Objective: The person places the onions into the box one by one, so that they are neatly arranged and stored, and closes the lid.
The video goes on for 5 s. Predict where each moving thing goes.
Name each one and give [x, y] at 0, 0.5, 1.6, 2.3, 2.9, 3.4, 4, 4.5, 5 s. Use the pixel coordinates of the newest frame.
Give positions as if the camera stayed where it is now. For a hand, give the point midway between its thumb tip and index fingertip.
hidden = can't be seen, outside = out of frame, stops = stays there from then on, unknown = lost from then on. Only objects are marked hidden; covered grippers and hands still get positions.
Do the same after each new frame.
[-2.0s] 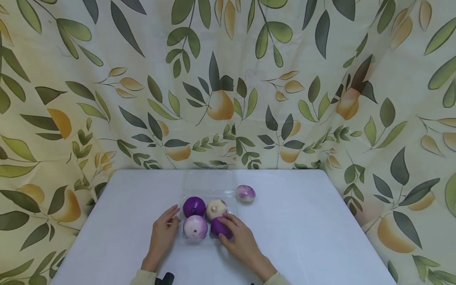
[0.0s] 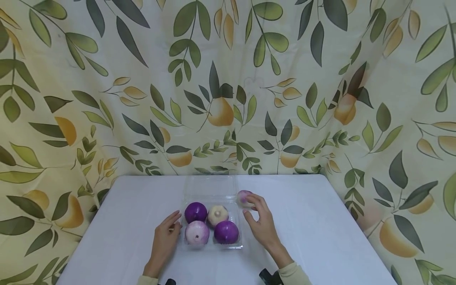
mottled purple and cream onion: [245, 199] [245, 199] [245, 199] [245, 199] [245, 199] [246, 198] [247, 198] [252, 198] [254, 195]
right hand: [252, 203] [258, 199] [264, 198] [262, 198] [260, 198] [256, 195] [256, 195] [260, 195] [264, 193]

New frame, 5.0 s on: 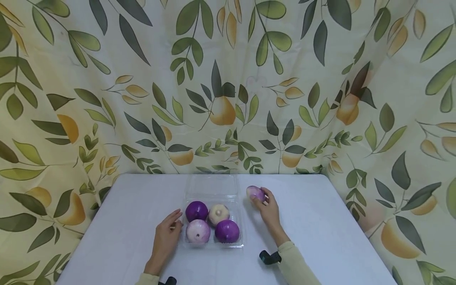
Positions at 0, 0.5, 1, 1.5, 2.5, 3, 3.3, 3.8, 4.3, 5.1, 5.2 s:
mottled purple and cream onion: [256, 195] [258, 194] [259, 193] [259, 194] [253, 203] [250, 207] [248, 209] [244, 213] [237, 216] [225, 217] [224, 217]
right hand: [265, 192] [267, 191] [269, 191] [269, 193] [263, 202] [261, 205] [259, 207] [254, 211] [247, 214] [234, 215] [234, 215]

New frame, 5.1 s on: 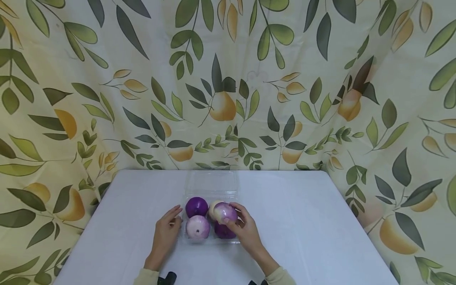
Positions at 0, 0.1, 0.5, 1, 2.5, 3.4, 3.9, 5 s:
mottled purple and cream onion: [225, 214] [224, 214] [217, 212] [213, 212] [209, 214] stops
right hand: [235, 212] [234, 211] [226, 210] [221, 210] [217, 213] [227, 206] [239, 197] [251, 187]

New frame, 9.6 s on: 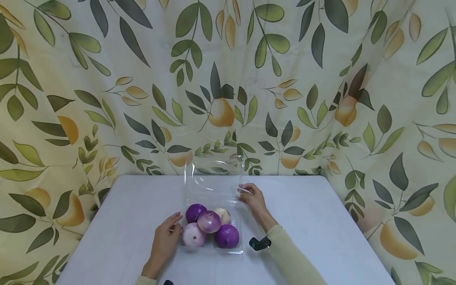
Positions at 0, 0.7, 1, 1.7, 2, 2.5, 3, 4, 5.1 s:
left hand: [189, 219] [184, 209] [184, 195] [184, 175] [186, 171] [189, 170] [188, 176] [186, 185] [186, 198]

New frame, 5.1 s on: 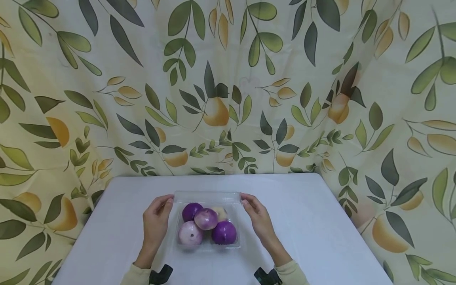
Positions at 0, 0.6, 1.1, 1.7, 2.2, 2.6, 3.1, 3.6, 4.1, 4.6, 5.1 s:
left hand: [181, 198] [182, 203] [182, 209] [181, 217] [182, 220] [181, 221] [179, 222] [180, 225] stops
right hand: [250, 197] [247, 203] [246, 207] [245, 213] [247, 215] [248, 215] [248, 219] [247, 224] [246, 225] [246, 227] [244, 232]

